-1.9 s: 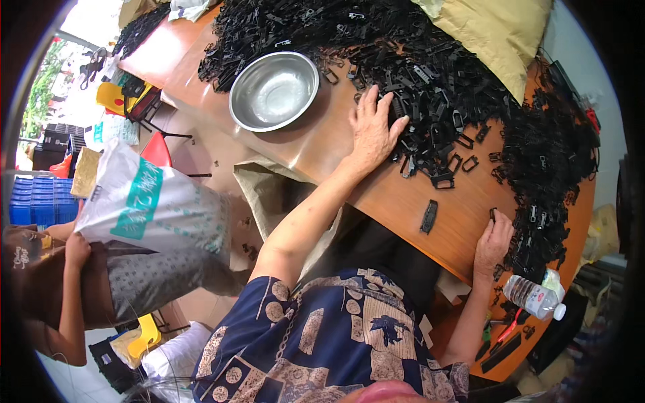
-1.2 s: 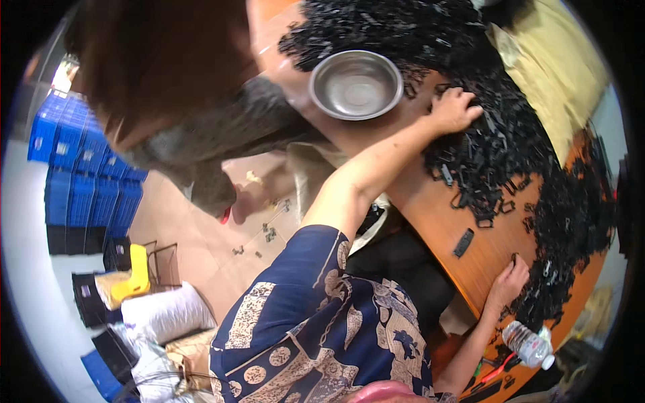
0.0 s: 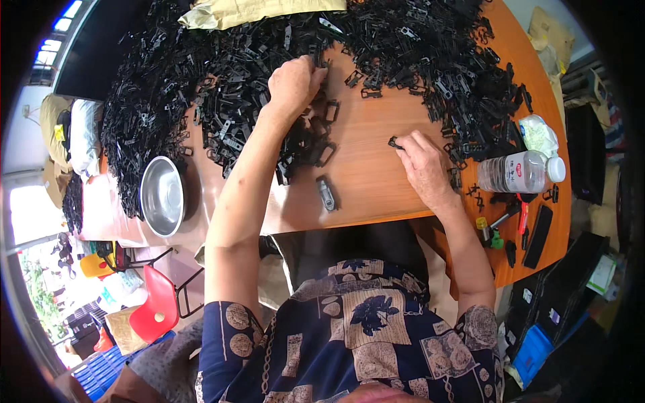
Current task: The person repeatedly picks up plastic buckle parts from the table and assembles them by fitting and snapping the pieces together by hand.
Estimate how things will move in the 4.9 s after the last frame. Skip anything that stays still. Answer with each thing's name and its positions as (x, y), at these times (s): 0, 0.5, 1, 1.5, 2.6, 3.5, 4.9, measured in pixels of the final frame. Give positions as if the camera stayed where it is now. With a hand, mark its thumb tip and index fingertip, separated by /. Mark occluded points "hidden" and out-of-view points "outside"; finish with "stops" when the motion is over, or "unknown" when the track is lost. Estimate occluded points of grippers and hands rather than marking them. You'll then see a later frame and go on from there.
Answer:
small black buckle insert: (395, 143) (399, 139) (403, 150) (386, 156) (379, 153) (350, 161) (379, 182)
black plastic buckle frame: hidden (335, 70) (357, 98) (296, 197) hidden hidden hidden
left hand: (322, 74)/(309, 72) (340, 75)/(329, 62) (349, 107)/(340, 94) (297, 206)/(290, 198) (336, 107)/(327, 100) (337, 180)/(336, 159) (326, 170)/(320, 160)
right hand: (403, 149)/(403, 143) (407, 148)/(408, 147) (405, 162)/(409, 159) (387, 165)/(393, 165) (395, 158)/(397, 157) (357, 169)/(354, 161) (385, 188)/(383, 175)

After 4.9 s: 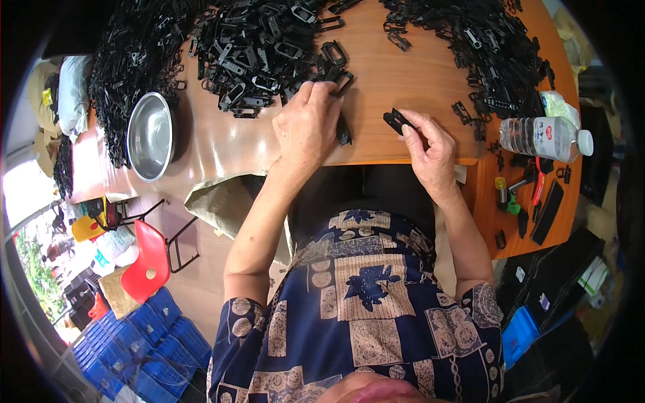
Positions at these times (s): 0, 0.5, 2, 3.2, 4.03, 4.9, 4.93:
small black buckle insert: (397, 121) (394, 122) (402, 118) (366, 155) hidden (394, 70) (392, 75)
black plastic buckle cover: (344, 131) (341, 138) (372, 52) hidden (355, 84) (353, 119) (354, 127)
left hand: (337, 102)/(331, 91) (326, 137)/(340, 120) (368, 41)/(372, 45) (355, 137)/(359, 141) (354, 42)/(351, 69) (379, 82)/(377, 63) (383, 92)/(380, 73)
right hand: (404, 128)/(402, 113) (403, 127)/(400, 115) (411, 124)/(404, 114) (377, 157)/(375, 151) (383, 83)/(384, 81) (413, 76)/(404, 67) (411, 84)/(402, 75)

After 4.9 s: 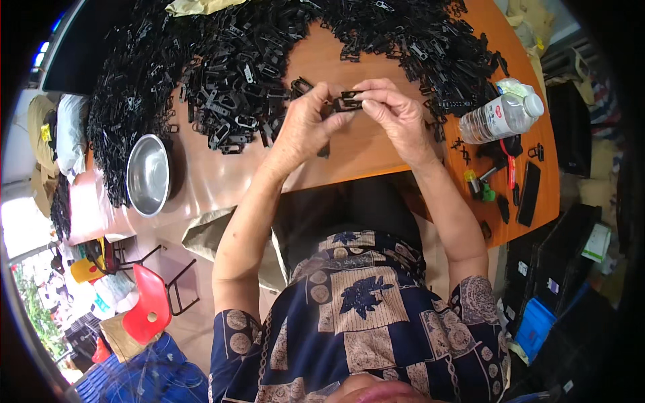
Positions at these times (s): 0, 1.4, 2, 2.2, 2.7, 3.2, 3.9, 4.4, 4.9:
small black buckle insert: (351, 100) (360, 116) (360, 115) (371, 107) (332, 123) (315, 159) (267, 222) hidden hidden
black plastic buckle cover: (324, 148) (311, 141) (312, 151) (313, 154) (314, 163) (310, 160) (266, 224) hidden hidden
black plastic buckle frame: hidden hidden hidden (297, 34) (321, 116) (313, 159) (267, 222) hidden hidden
left hand: (346, 116)/(341, 100) (311, 95)/(327, 111) (268, 48)/(279, 43) (303, 44)/(296, 29) (308, 102)/(322, 103) (324, 164)/(320, 164) (274, 222)/(276, 220) (251, 235)/(239, 234) (226, 170)/(220, 159)
right hand: (366, 104)/(357, 97) (368, 120)/(365, 110) (369, 118)/(365, 108) (377, 111)/(374, 104) (340, 127)/(338, 119) (332, 160)/(328, 155) (275, 214)/(272, 208) (301, 168)/(295, 166) (339, 59)/(335, 49)

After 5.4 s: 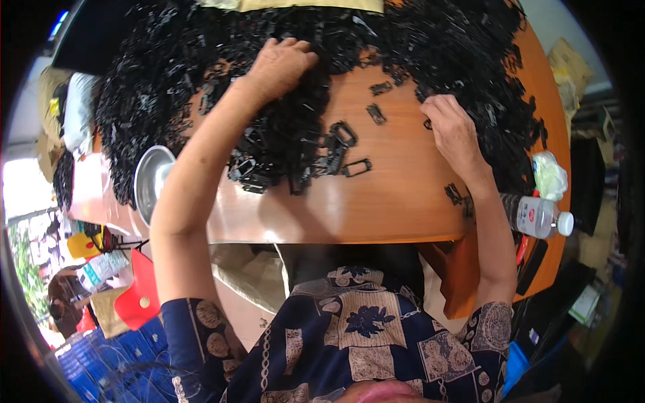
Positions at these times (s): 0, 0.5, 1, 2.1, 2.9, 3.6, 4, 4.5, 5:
black plastic buckle frame: (356, 167) (356, 167) (356, 167) (344, 197) (348, 211) (386, 196) (356, 214) (341, 217) (362, 213)
small black buckle insert: (376, 114) (369, 111) (388, 120) (346, 201) (356, 211) (386, 199) (361, 220) (344, 221) (366, 217)
left hand: (293, 66)/(308, 61) (291, 81)/(290, 74) (345, 182)/(341, 172) (348, 215)/(335, 199) (365, 210)/(361, 200) (341, 194)/(346, 182) (313, 207)/(338, 196) (335, 210)/(354, 195) (371, 222)/(359, 192)
right hand: (437, 116)/(427, 109) (370, 115)/(377, 107) (387, 124)/(387, 113) (354, 200)/(351, 201) (370, 221)/(362, 209) (394, 202)/(390, 190) (373, 221)/(369, 209) (354, 222)/(349, 213) (376, 226)/(367, 218)

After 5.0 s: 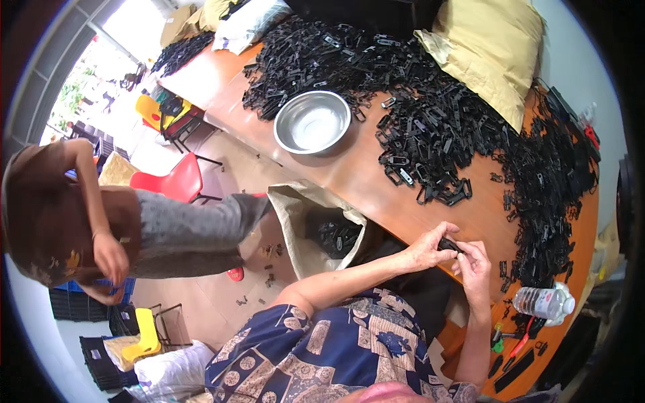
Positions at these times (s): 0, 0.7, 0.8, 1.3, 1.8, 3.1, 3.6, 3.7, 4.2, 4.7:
black plastic buckle frame: (450, 245) (443, 252) (438, 255) hidden hidden hidden hidden hidden hidden hidden
small black buckle insert: (453, 247) (443, 253) (436, 255) hidden hidden hidden hidden hidden hidden hidden
small black buckle insert: hidden hidden hidden (515, 205) (508, 224) (494, 238) (469, 229) (468, 231) (467, 231) (481, 237)
black plastic buckle frame: hidden hidden hidden hidden hidden (462, 214) (462, 224) (463, 227) (465, 225) (480, 236)
left hand: (454, 252)/(456, 229) (449, 230)/(446, 239) (454, 225)/(451, 236) (469, 179)/(478, 181) (461, 182)/(471, 185) (458, 223)/(470, 208) (460, 230)/(464, 212) (461, 233)/(465, 217) (465, 232)/(466, 219) (486, 168)/(487, 165)
right hand: (458, 255)/(455, 247) (458, 255)/(458, 250) (491, 231)/(496, 230) (514, 210)/(515, 213) (510, 232)/(509, 227) (490, 238)/(502, 237) (474, 237)/(474, 233) (471, 237)/(471, 233) (466, 240)/(470, 232) (482, 244)/(489, 236)

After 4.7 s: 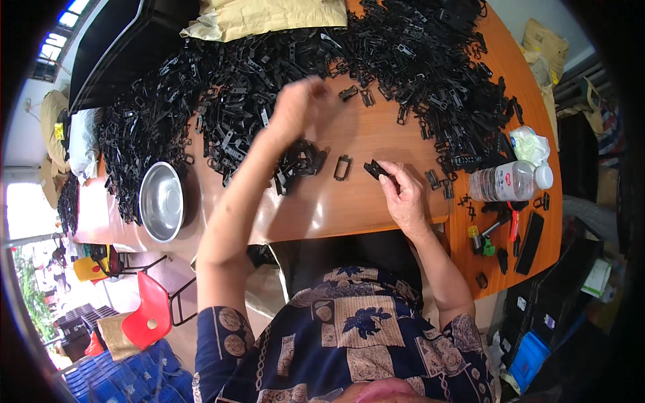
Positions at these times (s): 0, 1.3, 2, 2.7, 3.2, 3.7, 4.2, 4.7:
small black buckle insert: (377, 170) (294, 235) (286, 247) (282, 255) hidden hidden hidden hidden
black plastic buckle frame: (375, 170) (290, 236) (285, 248) (281, 257) hidden hidden hidden hidden
black plastic buckle frame: (343, 167) (343, 167) (343, 167) (343, 167) (343, 167) (343, 167) (343, 167) (358, 182)
small black buckle insert: (367, 98) (367, 98) (367, 98) (367, 98) (367, 98) (367, 98) (369, 93) (378, 164)
left hand: (328, 98)/(328, 93) (272, 229)/(286, 225) (292, 255)/(282, 236) (286, 263)/(275, 242) (231, 269)/(230, 267) (266, 205)/(264, 200) (337, 135)/(333, 129) (354, 193)/(347, 179)
right hand: (384, 176)/(384, 163) (304, 236)/(298, 228) (296, 249)/(291, 246) (288, 250)/(287, 246) (308, 239)/(305, 235) (392, 150)/(393, 142) (374, 97)/(378, 96) (388, 169)/(388, 166)

